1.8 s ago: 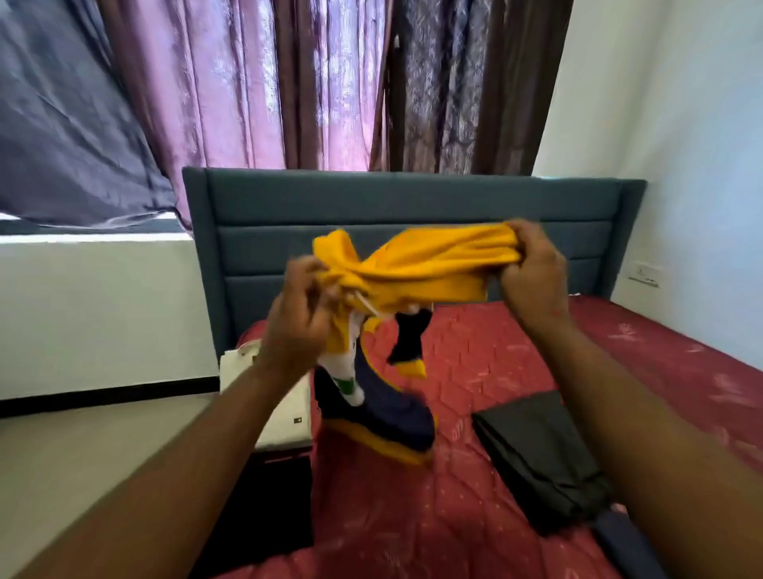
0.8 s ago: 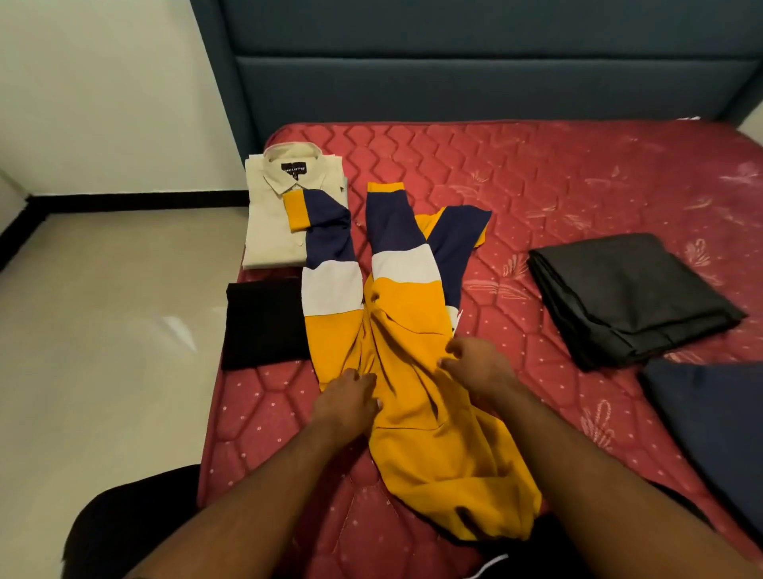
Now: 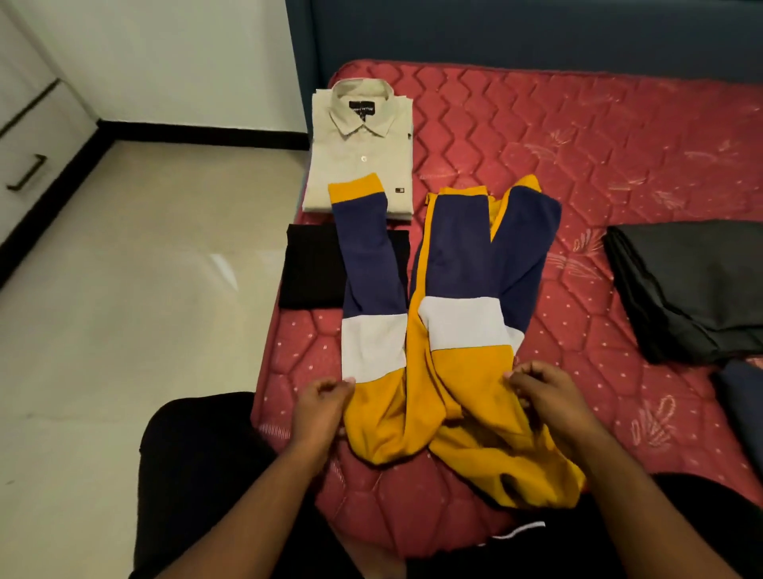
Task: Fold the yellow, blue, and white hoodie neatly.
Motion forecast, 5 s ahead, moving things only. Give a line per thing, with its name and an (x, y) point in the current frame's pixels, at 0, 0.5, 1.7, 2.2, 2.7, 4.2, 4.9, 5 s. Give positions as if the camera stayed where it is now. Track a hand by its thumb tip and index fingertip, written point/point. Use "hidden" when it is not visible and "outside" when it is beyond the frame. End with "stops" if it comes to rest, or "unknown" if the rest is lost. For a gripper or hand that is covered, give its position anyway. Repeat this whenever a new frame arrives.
yellow, navy and white hoodie: (441, 340) (441, 343) (427, 315) (451, 344) (458, 364) (404, 327) (390, 325) (385, 323)
left hand: (354, 384)/(349, 389) (336, 386)/(330, 388) (395, 185)/(402, 177) (433, 172)/(448, 160) outside (53, 256)/(46, 241) (350, 370)/(341, 307) (361, 358)/(351, 301)
right hand: (506, 374)/(510, 385) (467, 400)/(468, 401) (407, 177)/(409, 158) (450, 186)/(451, 155) (432, 269)/(454, 221) (458, 336)/(452, 308) (388, 315)/(376, 295) (392, 317)/(380, 295)

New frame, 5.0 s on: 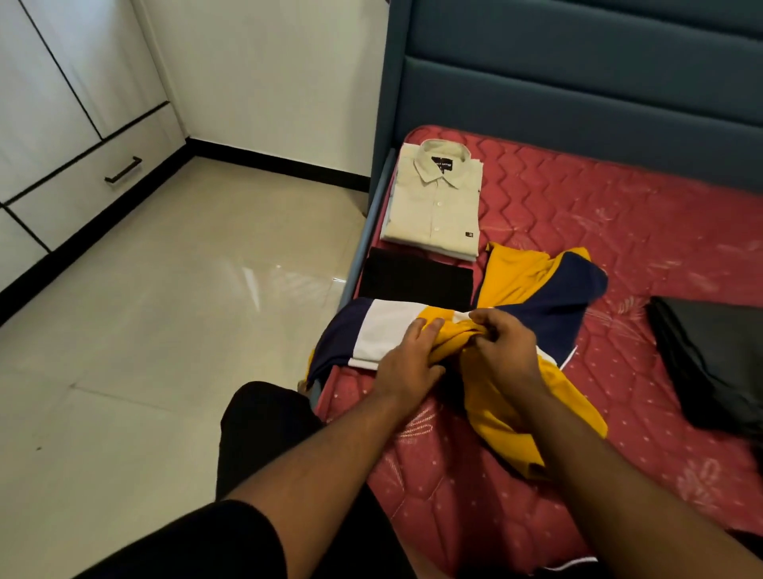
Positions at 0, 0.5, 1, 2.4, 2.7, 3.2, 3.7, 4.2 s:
yellow, navy and white hoodie: (471, 340) (497, 335) (461, 359) (455, 281) (456, 281) (548, 218) (461, 371) (453, 366)
left hand: (442, 369)/(440, 318) (428, 314)/(437, 307) (381, 407)/(404, 371) (363, 280)/(366, 270) (377, 271)/(375, 265) (442, 222)/(450, 207) (382, 389)/(400, 373) (375, 358)/(388, 348)
right hand: (480, 335)/(472, 314) (491, 351)/(488, 332) (494, 412)/(507, 386) (512, 256)/(507, 238) (516, 231)/(511, 231) outside (501, 465)/(510, 482) (470, 417)/(472, 414)

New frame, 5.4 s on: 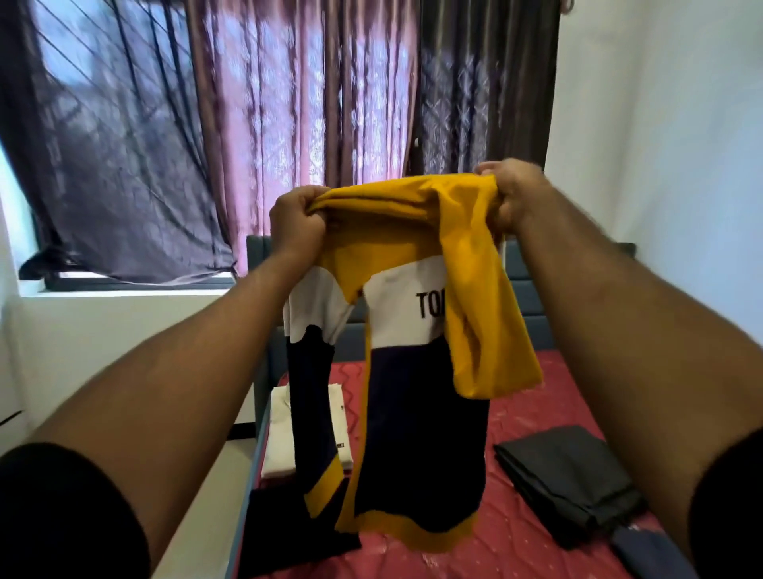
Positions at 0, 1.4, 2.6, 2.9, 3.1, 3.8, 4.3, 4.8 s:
yellow, navy and white hoodie: (405, 328) (405, 299) (395, 548) (400, 542) (400, 517) (405, 507) (413, 487) (390, 521)
left hand: (314, 213)/(329, 194) (352, 231)/(362, 225) (372, 509)/(374, 505) (393, 464)/(387, 461) (391, 457)/(383, 459) (401, 454)/(400, 448) (422, 435)/(426, 439) (379, 459)/(376, 467)
right hand: (480, 189)/(465, 189) (453, 231)/(441, 238) (438, 559)/(439, 549) (414, 469)/(410, 472) (402, 432)/(400, 433) (400, 427)/(403, 428) (452, 385)/(452, 383) (393, 423)/(387, 417)

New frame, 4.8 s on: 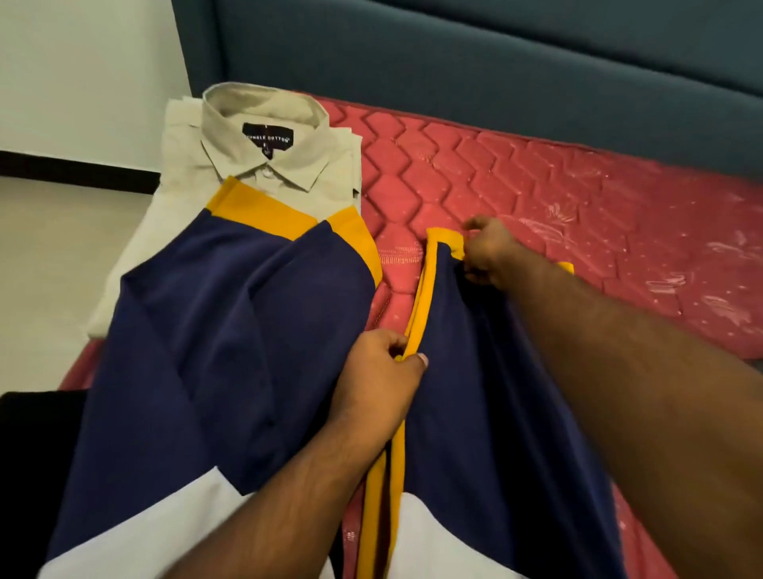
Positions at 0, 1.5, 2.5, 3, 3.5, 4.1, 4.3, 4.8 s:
yellow, navy and white hoodie: (423, 466) outside outside outside outside outside outside (489, 575)
left hand: (432, 347)/(419, 359) outside unknown
right hand: (462, 251)/(452, 235) outside outside outside outside (660, 451)/(616, 419) (624, 238)/(643, 215) (499, 482)/(517, 429)

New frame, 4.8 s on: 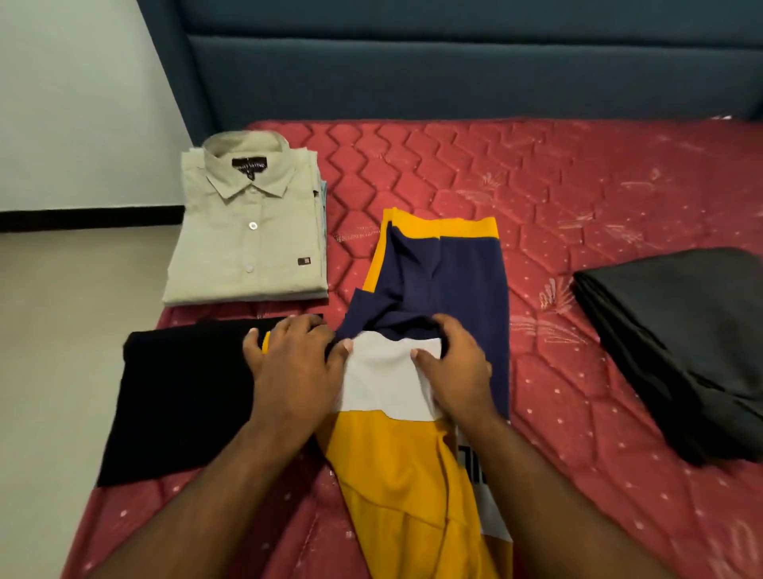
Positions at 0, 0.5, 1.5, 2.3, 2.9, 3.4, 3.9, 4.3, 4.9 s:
yellow, navy and white hoodie: (405, 394) (419, 381) (418, 352) (430, 384) (443, 569) outside outside (453, 476) (437, 399)
left hand: (344, 340)/(332, 343) (379, 246)/(389, 255) (410, 181)/(419, 184) (439, 449)/(444, 421) outside outside unknown
right hand: (414, 351)/(427, 322) (452, 367)/(467, 324) (467, 199)/(459, 193) (461, 321)/(463, 302) outside outside outside (603, 418)/(489, 431) (510, 358)/(493, 354)

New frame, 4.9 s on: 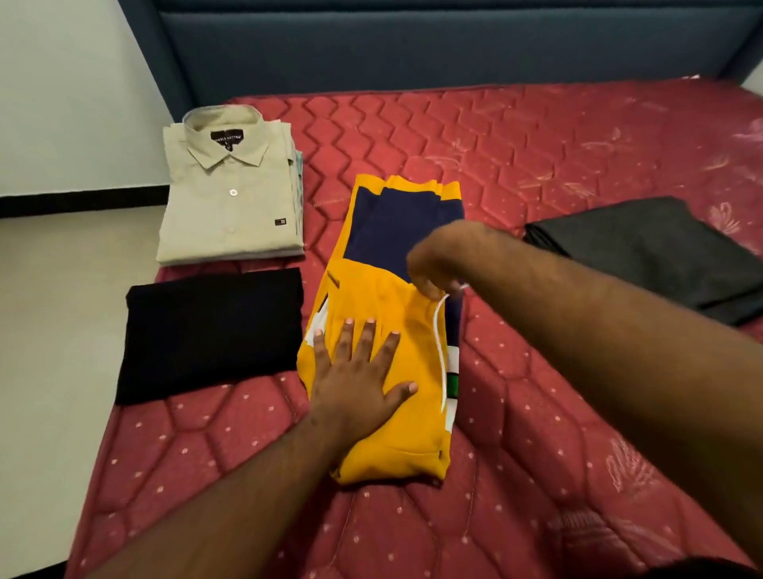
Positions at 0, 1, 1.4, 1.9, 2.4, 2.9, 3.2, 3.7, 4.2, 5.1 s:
yellow, navy and white hoodie: (393, 328) (391, 333) (394, 422) (402, 447) (408, 407) (403, 400) (402, 410) outside (418, 516) (431, 529)
left hand: (414, 380)/(392, 325) (363, 484)/(354, 397) (362, 553)/(338, 511) (389, 353)/(382, 366) (398, 332)/(388, 305) (429, 426)/(422, 372) (366, 572)/(361, 459) outside/(348, 526) (403, 447)/(380, 398) (377, 452)/(332, 452)
right hand: (452, 290)/(440, 289) (431, 451)/(414, 408) (469, 512)/(456, 527) (466, 341)/(449, 346) (430, 333)/(436, 307) (436, 412)/(445, 371) (420, 545)/(424, 439) outside (428, 470)/(440, 415) (486, 498)/(558, 468)

